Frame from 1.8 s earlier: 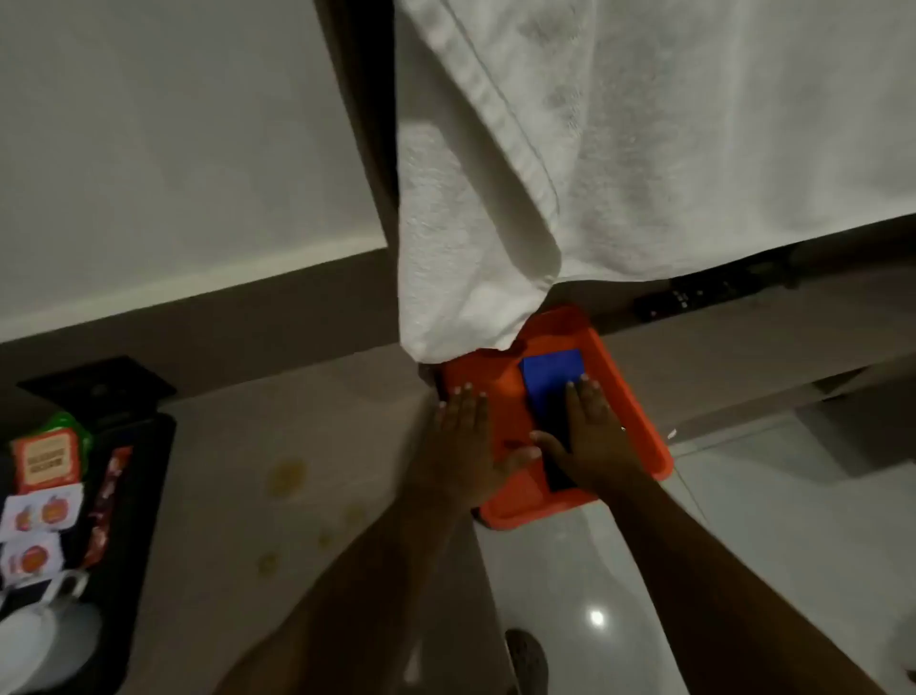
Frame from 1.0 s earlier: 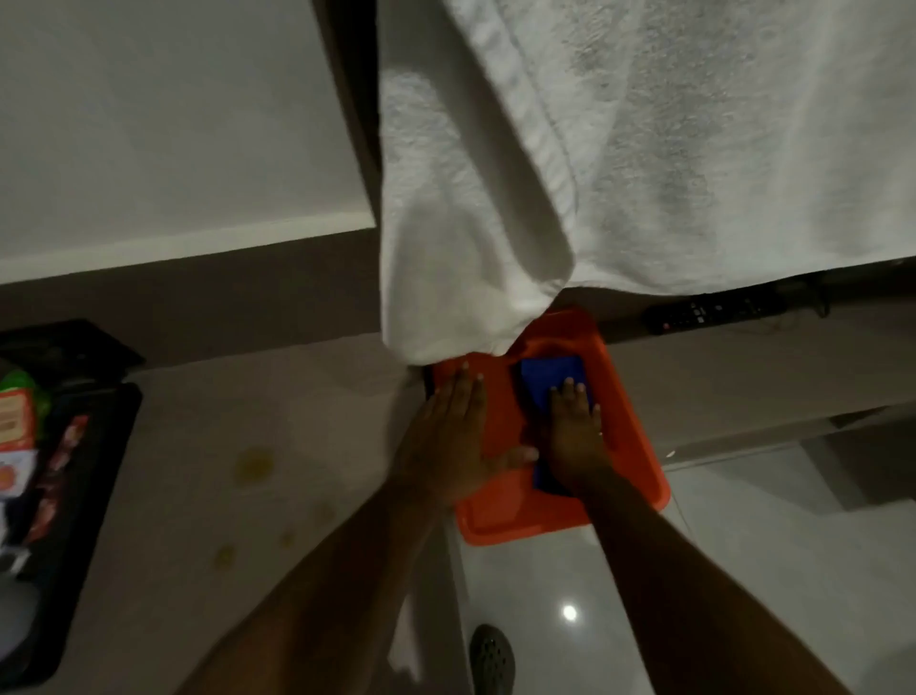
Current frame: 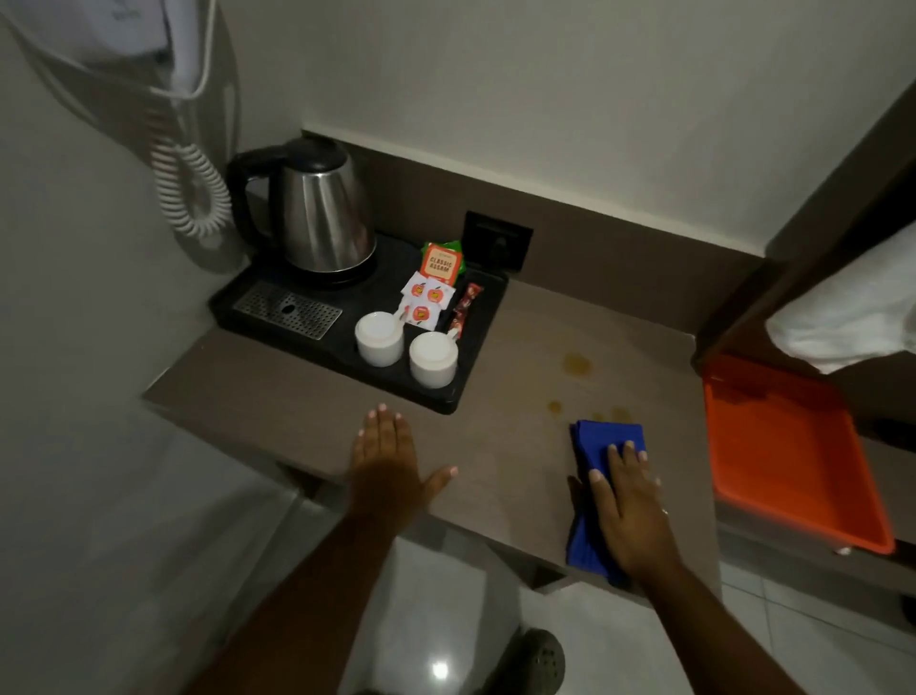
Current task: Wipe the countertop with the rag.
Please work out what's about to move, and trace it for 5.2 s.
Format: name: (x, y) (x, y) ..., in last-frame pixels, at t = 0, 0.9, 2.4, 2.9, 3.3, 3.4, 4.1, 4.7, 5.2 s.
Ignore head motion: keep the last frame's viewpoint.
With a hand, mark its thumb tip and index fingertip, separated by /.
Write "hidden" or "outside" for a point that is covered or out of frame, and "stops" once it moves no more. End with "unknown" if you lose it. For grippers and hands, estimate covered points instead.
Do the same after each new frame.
blue rag: (605, 499) (652, 460) (579, 423) (630, 398) (640, 443) (640, 411) (650, 400) (583, 419) (526, 463)
left hand: (455, 468)/(395, 417) (448, 430)/(377, 394) (445, 426)/(365, 396) (445, 433)/(368, 405) stops
right hand: (595, 472)/(615, 445) (628, 444)/(668, 437) (553, 412)/(586, 390) (602, 377)/(639, 371) (615, 426)/(639, 403) (615, 390)/(650, 381) (630, 385)/(658, 371) (569, 418)/(572, 383) (501, 452)/(526, 420)

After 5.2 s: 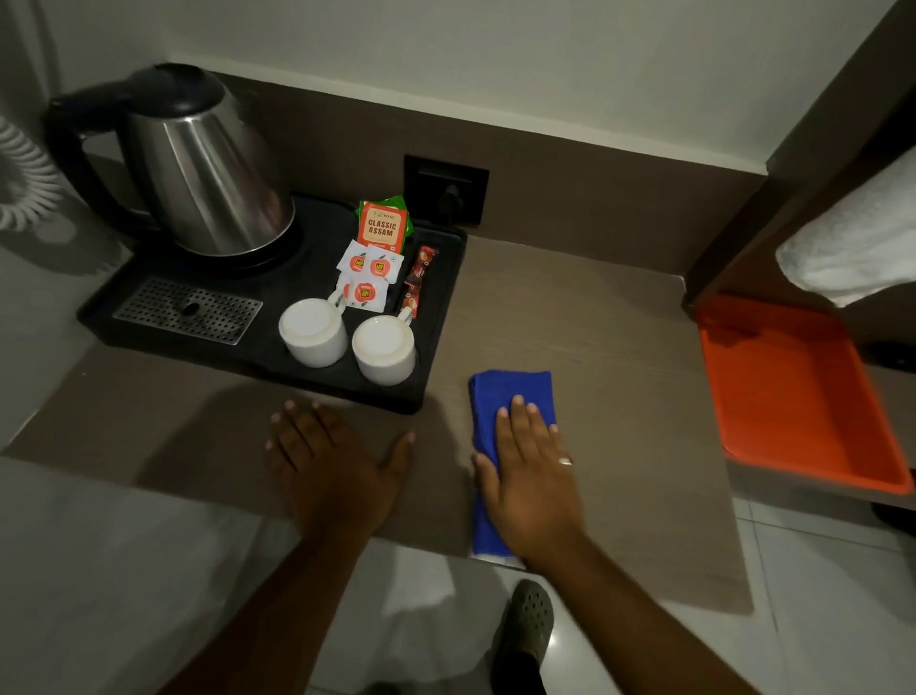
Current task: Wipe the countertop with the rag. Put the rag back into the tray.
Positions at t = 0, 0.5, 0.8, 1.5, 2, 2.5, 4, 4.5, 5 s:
blue rag: (512, 461) (503, 431) (622, 465) (648, 451) (515, 404) (639, 343) (528, 399) (811, 387) (783, 388)
left hand: (407, 440)/(315, 418) (407, 440)/(316, 417) (407, 442)/(316, 420) (404, 441)/(314, 415) (406, 442)/(316, 417) (405, 443)/(317, 417) (417, 439)/(332, 434) (698, 415)/(642, 333) (776, 382)/(728, 325)
right hand: (481, 454)/(506, 408) (472, 418)/(509, 383) (600, 456)/(619, 412) (619, 436)/(648, 401) (485, 406)/(498, 358) (611, 328)/(652, 313) (518, 395)/(526, 353) (829, 370)/(807, 345) (772, 380)/(784, 354)

